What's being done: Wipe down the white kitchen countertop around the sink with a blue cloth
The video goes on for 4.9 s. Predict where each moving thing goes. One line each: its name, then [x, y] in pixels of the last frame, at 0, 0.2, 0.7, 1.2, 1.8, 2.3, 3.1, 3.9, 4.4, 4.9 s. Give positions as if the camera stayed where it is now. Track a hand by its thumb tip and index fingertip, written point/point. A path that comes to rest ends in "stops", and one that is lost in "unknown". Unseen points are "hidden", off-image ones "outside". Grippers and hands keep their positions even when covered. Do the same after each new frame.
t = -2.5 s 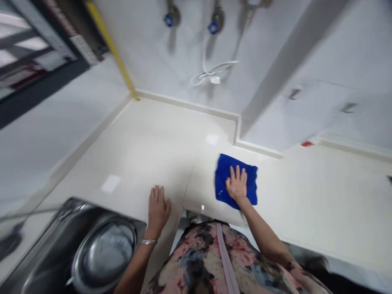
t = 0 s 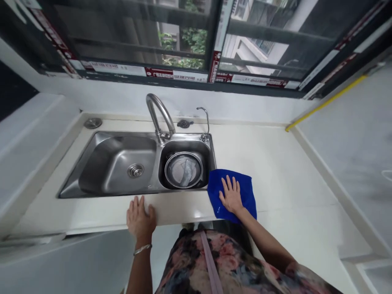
blue cloth: [232, 195] [228, 180] [222, 153] [218, 137] [236, 154] [233, 141] [207, 134] [223, 160] [228, 182] [218, 149]
left hand: [150, 205]/[142, 196] [149, 206]/[142, 198] [143, 205]/[133, 201] [143, 205]/[131, 203] [142, 204]/[131, 201] [141, 204]/[130, 202] [138, 207]/[127, 203] [143, 203]/[132, 199] stops
right hand: [220, 191]/[222, 178] [217, 175]/[221, 164] [213, 148]/[217, 141] [210, 133]/[207, 128] [231, 151]/[226, 145] [227, 138]/[222, 133] [202, 132]/[195, 130] [216, 159]/[211, 153] [221, 183]/[214, 177] [209, 148]/[208, 143]

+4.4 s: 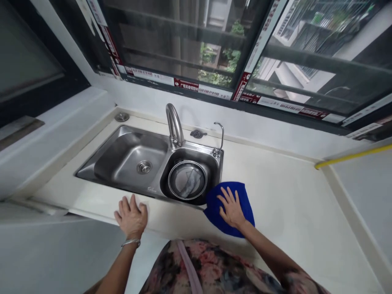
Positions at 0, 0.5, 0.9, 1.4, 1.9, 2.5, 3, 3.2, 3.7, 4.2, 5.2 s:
blue cloth: [230, 208] [228, 168] [227, 171] [226, 168] [224, 168] [224, 166] [225, 169] [226, 176] [231, 187] [230, 163] [227, 202]
right hand: [222, 207]/[217, 197] [219, 164]/[219, 158] [215, 170]/[216, 160] [215, 167]/[215, 156] [215, 167]/[214, 156] [215, 162]/[216, 154] [216, 170]/[218, 162] [217, 176]/[218, 171] [225, 179]/[228, 169] [219, 160]/[222, 151] [221, 200]/[219, 190]

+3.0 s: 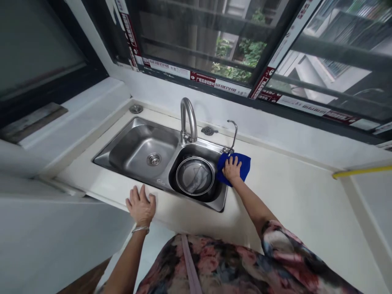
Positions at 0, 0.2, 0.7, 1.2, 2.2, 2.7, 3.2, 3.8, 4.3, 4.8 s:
blue cloth: [234, 168] [234, 176] [239, 187] [239, 163] [233, 202] [238, 168] [239, 163] [236, 184] [235, 159] [237, 166]
right hand: [224, 168]/[227, 160] [225, 175]/[227, 170] [233, 178]/[237, 169] [228, 158]/[232, 150] [227, 198]/[226, 188] [230, 162]/[233, 155] [230, 159]/[233, 154] [229, 179]/[231, 168] [228, 158]/[229, 151] [228, 163]/[231, 157]

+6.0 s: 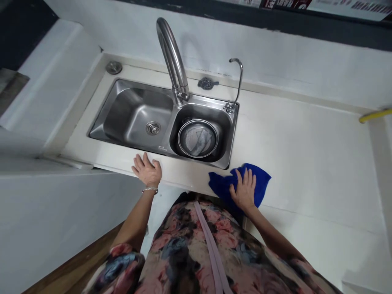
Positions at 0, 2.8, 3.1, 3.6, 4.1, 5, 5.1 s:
blue cloth: [241, 189] [156, 174] [196, 181] [252, 185] [203, 181] [138, 166] [140, 165]
right hand: [231, 184]/[237, 169] [150, 179]/[138, 179] [190, 187]/[178, 184] [249, 179]/[252, 168] [197, 182]/[190, 170] [127, 170]/[122, 159] [129, 171]/[124, 160]

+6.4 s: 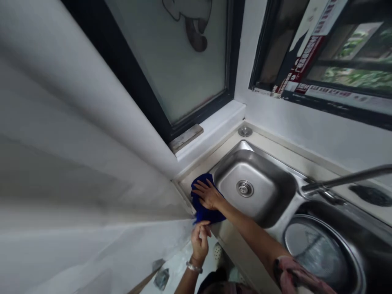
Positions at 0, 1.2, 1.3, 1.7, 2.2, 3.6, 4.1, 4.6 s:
blue cloth: [207, 199] [228, 150] [221, 156] [205, 181] [233, 230] outside outside hidden
left hand: [203, 226]/[209, 224] [226, 227]/[232, 224] [226, 225]/[232, 223] [226, 218]/[230, 221] [195, 253]/[200, 246] [224, 213]/[226, 208] [225, 211]/[225, 205] [227, 214]/[228, 207]
right hand: [199, 201]/[192, 192] [227, 146]/[226, 141] [220, 152]/[220, 147] [200, 182]/[195, 175] [229, 240]/[219, 234] outside/[311, 289] outside/[280, 275] unknown

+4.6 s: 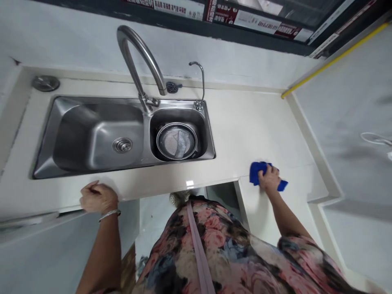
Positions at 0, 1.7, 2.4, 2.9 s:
blue cloth: [266, 176] [244, 145] [225, 103] [212, 102]
left hand: [96, 189]/[96, 182] [99, 188]/[95, 184] [91, 194]/[92, 192] [88, 193]/[90, 192]
right hand: [260, 169]/[263, 164] [240, 137]/[246, 133] [220, 96]/[226, 93] [203, 98]/[202, 92]

